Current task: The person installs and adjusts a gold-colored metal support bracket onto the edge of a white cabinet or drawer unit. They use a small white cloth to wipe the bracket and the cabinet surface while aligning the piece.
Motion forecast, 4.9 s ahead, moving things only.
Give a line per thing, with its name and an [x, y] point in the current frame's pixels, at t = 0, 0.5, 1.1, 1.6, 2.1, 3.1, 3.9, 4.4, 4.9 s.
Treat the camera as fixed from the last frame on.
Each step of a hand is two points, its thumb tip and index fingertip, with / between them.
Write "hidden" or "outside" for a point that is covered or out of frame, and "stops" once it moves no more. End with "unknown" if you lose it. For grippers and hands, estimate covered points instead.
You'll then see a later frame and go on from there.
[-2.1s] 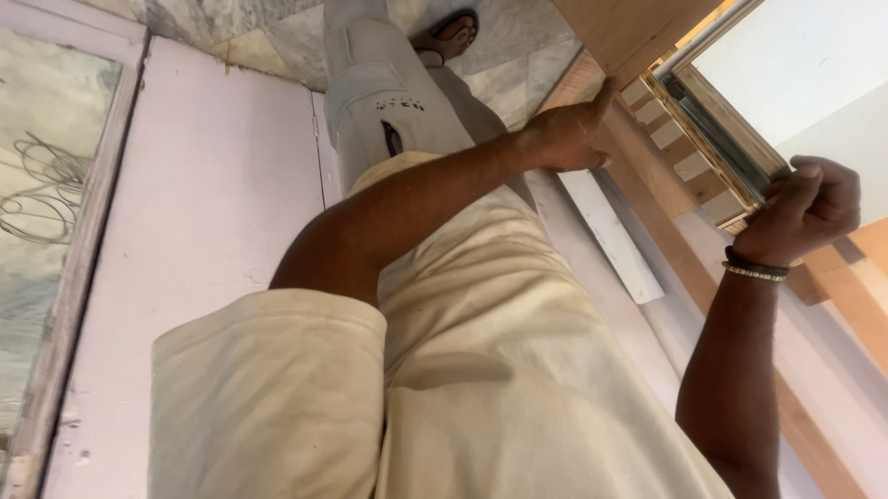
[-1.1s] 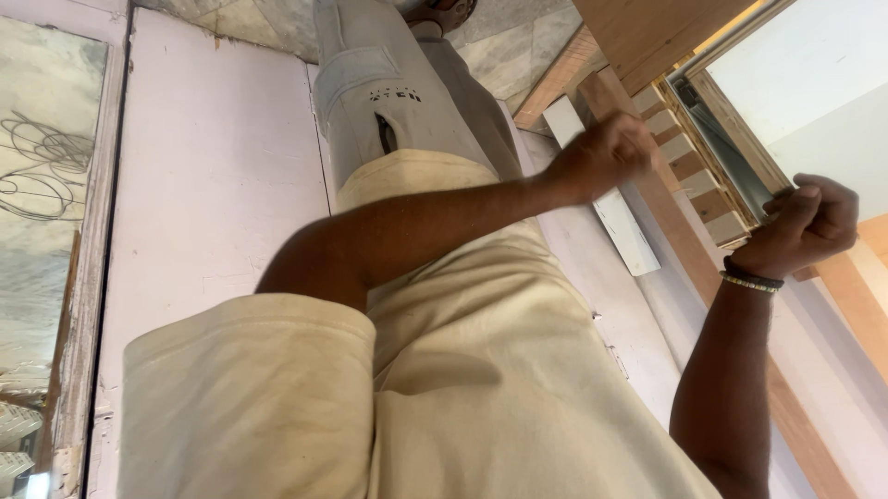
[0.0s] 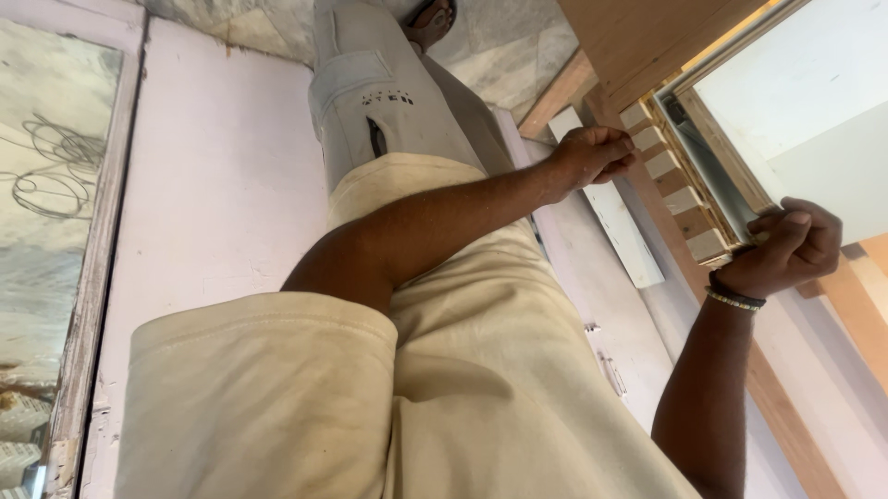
small piece of white tape: hidden [671, 110] [651, 104] [633, 98] [620, 108] [709, 132] [766, 124] [818, 220] [791, 245]
small metal hand tool: hidden hidden hidden [809, 190] [757, 170] [763, 165] [822, 141] [836, 250] [796, 278]
left hand: [630, 141]/[632, 148] [676, 87]/[658, 108] [830, 19]/[810, 17] [651, 61]/[618, 75] [635, 122]/[621, 91] [720, 120]/[713, 117] [756, 123]/[749, 110] [658, 103]/[608, 58] [681, 133]/[620, 97]
right hand: [813, 212]/[786, 208] [807, 199]/[784, 199] [794, 202]/[779, 201] [784, 166]/[779, 156] [716, 156]/[716, 142] [717, 152]/[739, 120] [752, 132]/[784, 130] [818, 219]/[824, 231] [797, 246]/[802, 259]

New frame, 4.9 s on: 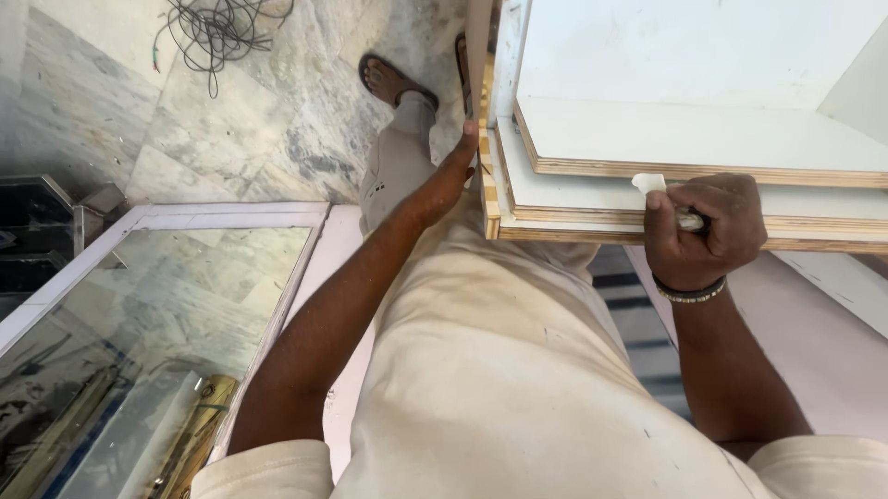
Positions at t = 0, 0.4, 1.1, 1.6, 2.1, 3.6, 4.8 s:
small piece of white tape: [648, 183] [646, 182] [646, 183] [636, 171] hidden [422, 107] [416, 128]
small metal hand tool: [690, 220] [687, 219] [692, 216] [683, 202] hidden [465, 82] [461, 109]
left hand: [465, 129]/[482, 125] [491, 122]/[472, 138] [493, 112]/[460, 97] [481, 80]/[473, 76] [493, 89]/[481, 110] [500, 84]/[493, 98] [472, 103]/[488, 106]

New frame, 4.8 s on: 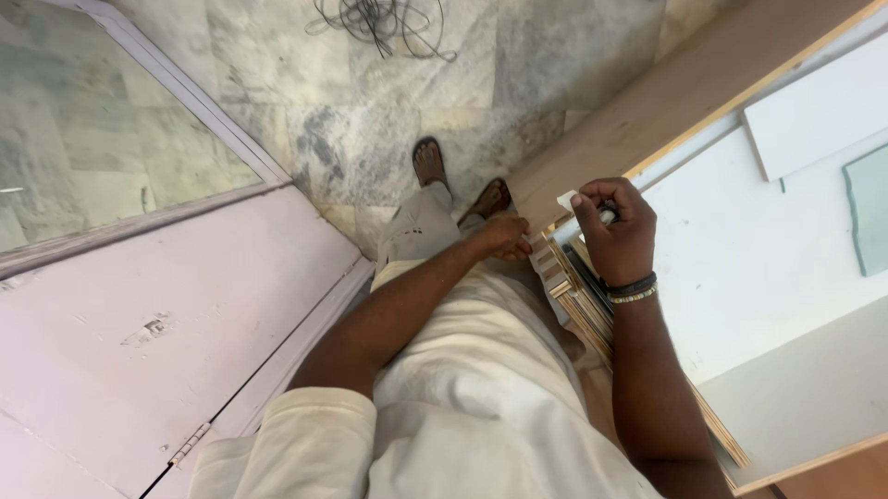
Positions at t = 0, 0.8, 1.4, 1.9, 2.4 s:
small piece of white tape: [568, 200] [559, 202] [554, 193] stops
small metal hand tool: [608, 215] [596, 215] [593, 205] [589, 203] [585, 201]
right hand: [577, 195]/[585, 193] [569, 200]/[576, 191] [564, 191]/[571, 183] [563, 189]/[568, 182] [557, 188]/[562, 181]

